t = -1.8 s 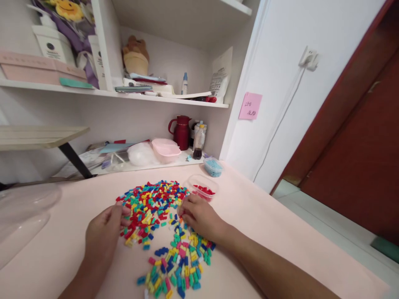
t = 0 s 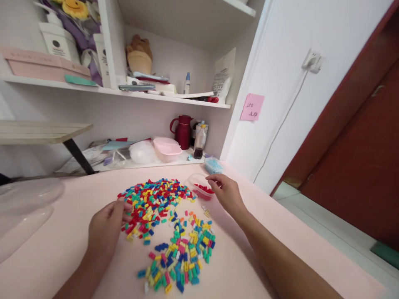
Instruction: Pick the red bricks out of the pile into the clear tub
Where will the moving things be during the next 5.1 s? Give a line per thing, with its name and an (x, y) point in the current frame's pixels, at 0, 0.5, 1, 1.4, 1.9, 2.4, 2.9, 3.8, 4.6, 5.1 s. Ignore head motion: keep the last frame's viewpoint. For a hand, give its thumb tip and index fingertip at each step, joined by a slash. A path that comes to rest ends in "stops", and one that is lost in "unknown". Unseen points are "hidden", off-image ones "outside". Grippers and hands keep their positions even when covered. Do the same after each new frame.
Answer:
small red brick: hidden hidden (164, 219) (164, 219) (164, 219) (164, 219) (164, 219) (164, 219) (182, 188) hidden
right hand: (211, 181)/(206, 180) (180, 217)/(170, 207) (174, 232)/(167, 226) (184, 212)/(175, 209) (181, 215)/(173, 216) (183, 222)/(172, 223) (190, 202)/(177, 197) (176, 225)/(165, 218) (189, 200)/(179, 191) (210, 182)/(203, 179)

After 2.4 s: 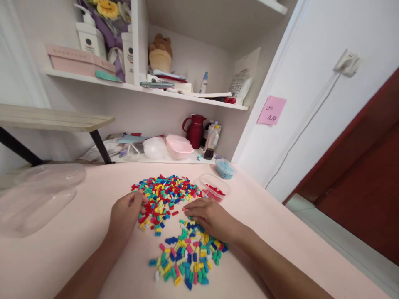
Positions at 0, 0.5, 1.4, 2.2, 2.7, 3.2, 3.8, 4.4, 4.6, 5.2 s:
small red brick: (175, 213) (175, 213) (175, 213) (194, 185) hidden hidden hidden hidden hidden hidden
right hand: (193, 218)/(182, 218) (202, 200)/(190, 193) (187, 220)/(177, 213) (201, 197)/(192, 188) (223, 183)/(215, 179) (192, 215)/(182, 202) (164, 263)/(151, 234) (186, 217)/(177, 206) (177, 228)/(172, 208) (191, 217)/(182, 208)

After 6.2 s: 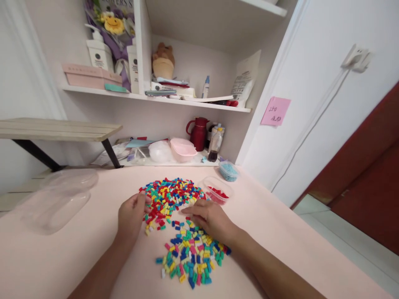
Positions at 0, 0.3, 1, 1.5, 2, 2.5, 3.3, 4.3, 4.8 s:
left hand: (146, 194)/(150, 202) (146, 195)/(149, 203) (146, 196)/(149, 202) (146, 195)/(150, 204) (146, 195)/(151, 205) (147, 197)/(150, 204) (147, 196)/(151, 204) (147, 194)/(151, 204) (136, 193)/(143, 200)
right hand: (194, 217)/(183, 213) (194, 219)/(186, 220) (227, 184)/(221, 181) (184, 238)/(175, 225) (184, 236)/(175, 228) (186, 236)/(175, 228) (185, 227)/(176, 224) (206, 205)/(196, 201) (190, 218)/(180, 218)

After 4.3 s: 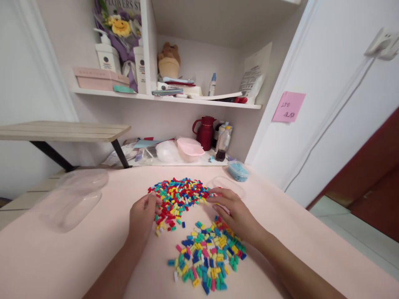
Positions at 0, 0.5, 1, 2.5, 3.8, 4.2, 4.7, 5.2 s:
left hand: (156, 194)/(160, 203) (145, 192)/(153, 200) (148, 193)/(155, 202) (154, 194)/(159, 204) stops
right hand: (217, 205)/(207, 202) (201, 219)/(190, 218) (178, 238)/(160, 232) (177, 247)/(173, 239) (232, 185)/(227, 181) (200, 217)/(189, 216) (192, 222)/(183, 224) (196, 226)/(192, 224)

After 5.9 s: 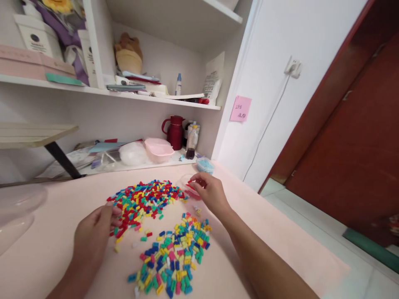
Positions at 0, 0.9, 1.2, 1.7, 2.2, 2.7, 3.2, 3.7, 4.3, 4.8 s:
small red brick: (149, 234) (149, 234) (151, 231) (155, 227) (159, 222) (193, 179) hidden hidden hidden hidden
right hand: (192, 183)/(190, 183) (155, 229)/(147, 230) (151, 239)/(144, 242) (159, 232)/(152, 237) (154, 226)/(154, 222) (196, 181)/(192, 181) (189, 189)/(182, 188) (167, 215)/(155, 213) (169, 214)/(159, 212) (168, 212)/(159, 208)

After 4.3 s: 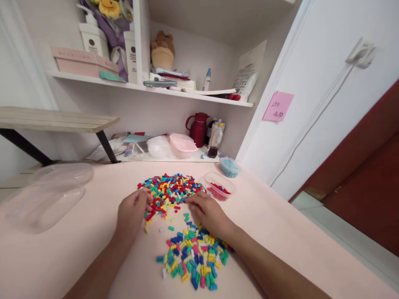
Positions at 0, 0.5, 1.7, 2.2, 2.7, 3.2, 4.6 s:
small red brick: hidden hidden (188, 205) (189, 202) (225, 175) hidden hidden
right hand: (193, 206)/(184, 203) (192, 205)/(184, 199) (194, 208)/(185, 204) (194, 202)/(188, 202) (228, 176)/(224, 171) (197, 202)/(185, 200) (195, 211)/(185, 211)

